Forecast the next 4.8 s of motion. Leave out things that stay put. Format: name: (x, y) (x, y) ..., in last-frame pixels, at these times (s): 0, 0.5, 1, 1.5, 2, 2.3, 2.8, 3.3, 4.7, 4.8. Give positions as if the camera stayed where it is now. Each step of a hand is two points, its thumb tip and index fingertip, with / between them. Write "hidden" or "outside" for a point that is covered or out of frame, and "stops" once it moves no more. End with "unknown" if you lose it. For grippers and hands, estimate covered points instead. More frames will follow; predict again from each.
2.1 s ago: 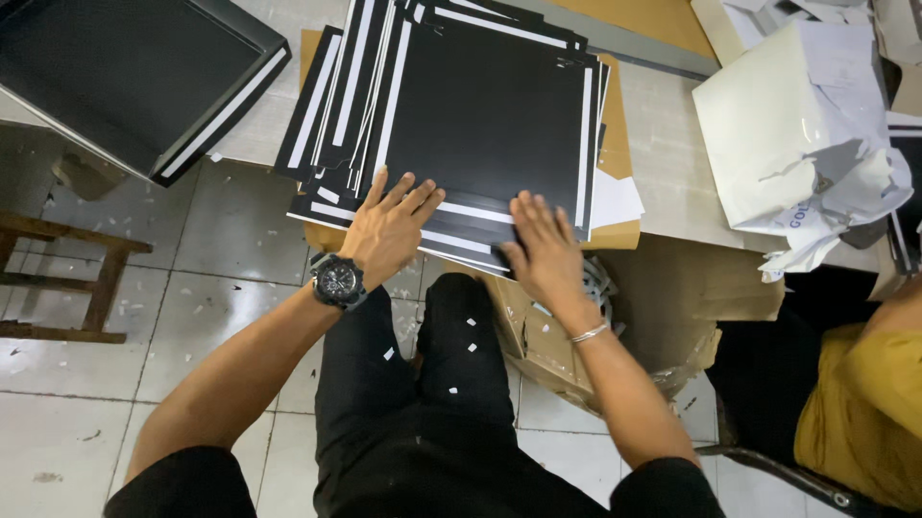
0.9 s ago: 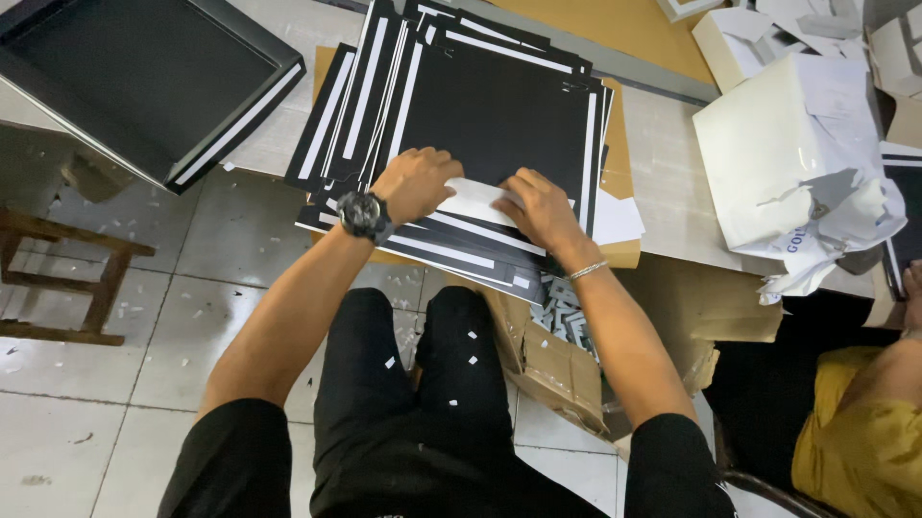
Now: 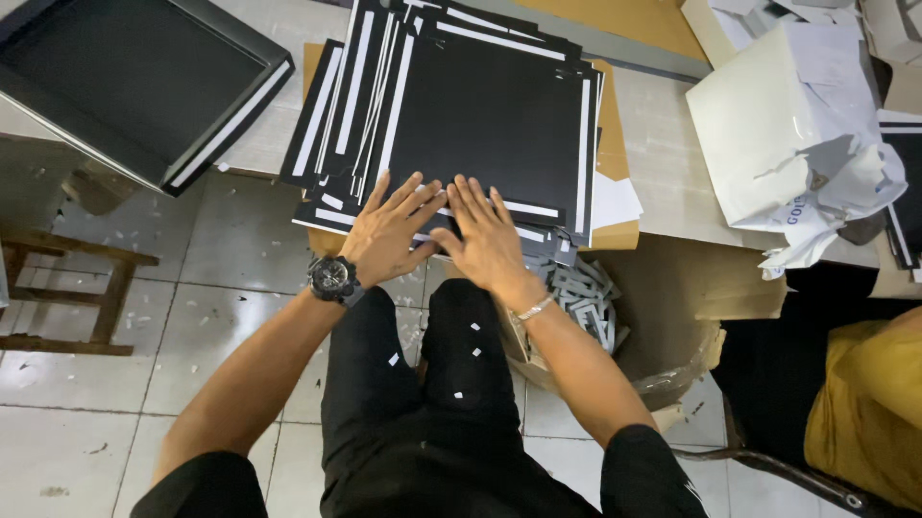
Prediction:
black cardboard box blank with white tape strips: (487, 124) (485, 125) (497, 130) (493, 164) (489, 152) (496, 147) (502, 134) stops
left hand: (438, 245)/(446, 196) (458, 224)/(449, 186) (483, 182)/(495, 175) (354, 145)/(415, 94) (415, 223)/(425, 217) (442, 189)/(437, 176) (452, 185)/(462, 155) (450, 187)/(457, 153) (438, 191)/(438, 186) (441, 190)/(444, 182)
right hand: (429, 235)/(448, 187) (542, 237)/(554, 201) (650, 213)/(675, 183) (590, 259)/(552, 215) (547, 247)/(538, 232) (548, 224)/(545, 207) (503, 222)/(511, 163) (547, 237)/(549, 197) (505, 203)/(494, 184) (522, 202)/(516, 190)

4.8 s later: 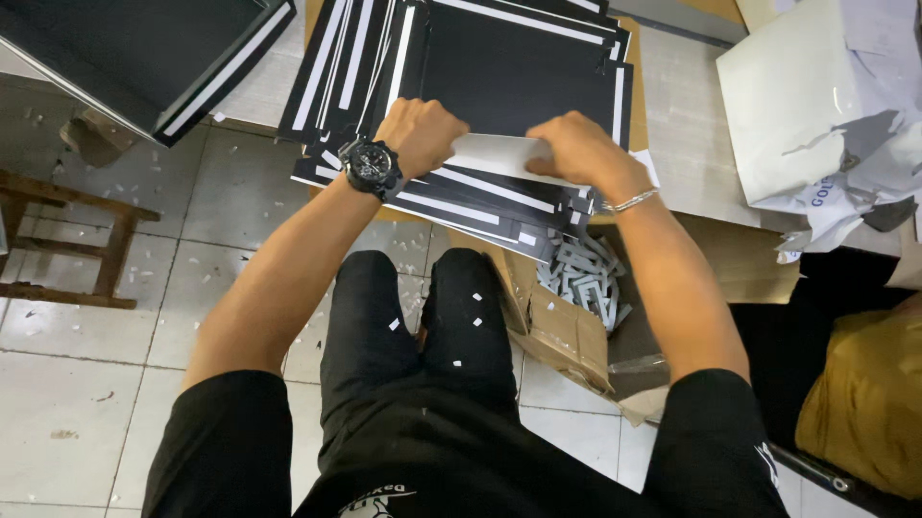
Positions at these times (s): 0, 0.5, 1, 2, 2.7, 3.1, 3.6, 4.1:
black cardboard box blank with white tape strips: (516, 86) (512, 90) (513, 93) (508, 96) (517, 108) (516, 100) (513, 104) (514, 97)
left hand: (448, 150)/(451, 142) (448, 156)/(454, 156) (447, 157)/(458, 159) (429, 203)/(458, 160) (448, 148)/(459, 136) (449, 143)/(452, 136) (472, 203)/(473, 150) (462, 182)/(468, 151)
right hand: (533, 166)/(527, 154) (530, 170)/(535, 166) (556, 177)/(555, 179) (528, 209)/(545, 162) (510, 170)/(512, 154) (507, 162)/(511, 152) (475, 214)/(515, 166) (552, 201)/(568, 168)

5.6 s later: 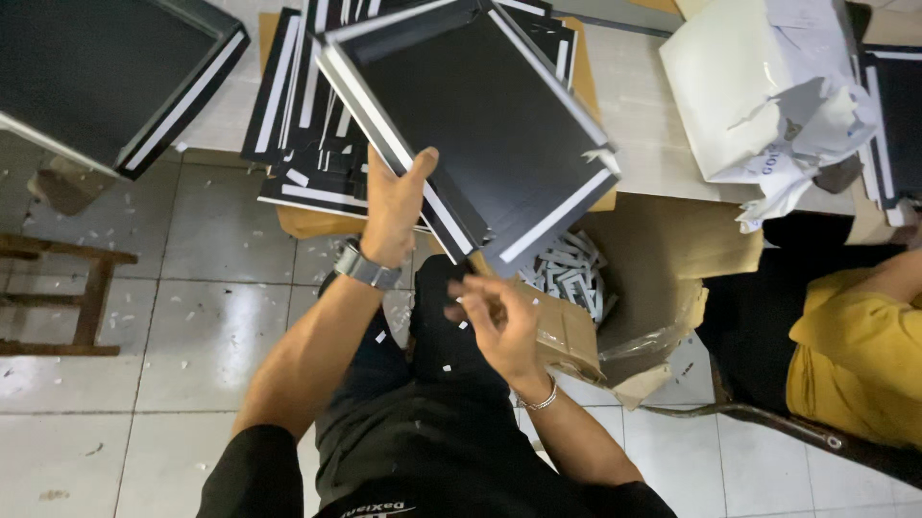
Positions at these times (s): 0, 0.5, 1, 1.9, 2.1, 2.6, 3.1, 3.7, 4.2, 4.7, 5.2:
black cardboard box blank with white tape strips: (473, 127) (484, 148) (468, 116) (480, 84) (482, 83) (479, 87) (477, 79) (483, 83) (479, 93) (474, 86) (469, 86)
left hand: (430, 152)/(394, 125) (404, 115)/(341, 50) (419, 225)/(425, 198) (428, 151)/(434, 119) (433, 154)/(434, 118) (438, 163)/(435, 136) (429, 162)/(442, 146) (430, 164)/(428, 159) (416, 186)/(439, 168) (429, 185)/(447, 163) (412, 197)/(436, 173)
right hand: (458, 297)/(461, 283) (550, 242)/(512, 213) (511, 221)/(498, 205) (425, 209)/(437, 154) (489, 206)/(499, 159) (471, 166)/(477, 147) (472, 167)/(478, 157) (492, 169)/(497, 159) (484, 211)/(487, 176) (445, 198)/(458, 155) (523, 187)/(540, 153)

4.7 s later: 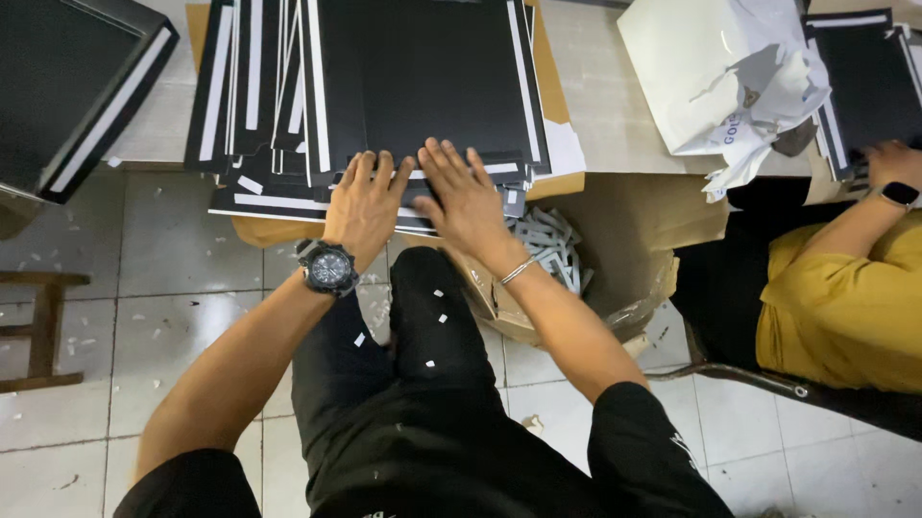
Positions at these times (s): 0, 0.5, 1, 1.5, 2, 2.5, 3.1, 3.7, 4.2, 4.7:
black cardboard box blank with white tape strips: (429, 79) (424, 79) (426, 79) (426, 79) (423, 75) (423, 74) (418, 82) (422, 80) (390, 91) (423, 128)
left hand: (393, 186)/(409, 161) (376, 201)/(399, 173) (387, 208)/(397, 166) (391, 204)/(395, 165) (376, 163)/(382, 151) (385, 149)/(386, 130) (375, 191)/(397, 169) (395, 195)/(402, 160) (414, 153)/(436, 152) (320, 145)/(336, 75)
right hand: (411, 199)/(420, 153) (490, 181)/(505, 144) (389, 205)/(396, 158) (504, 180)/(498, 150) (433, 165)/(434, 150) (431, 160)/(438, 150) (436, 218)/(441, 165) (496, 190)/(503, 151) (582, 139)/(610, 100) (513, 203)/(486, 187)

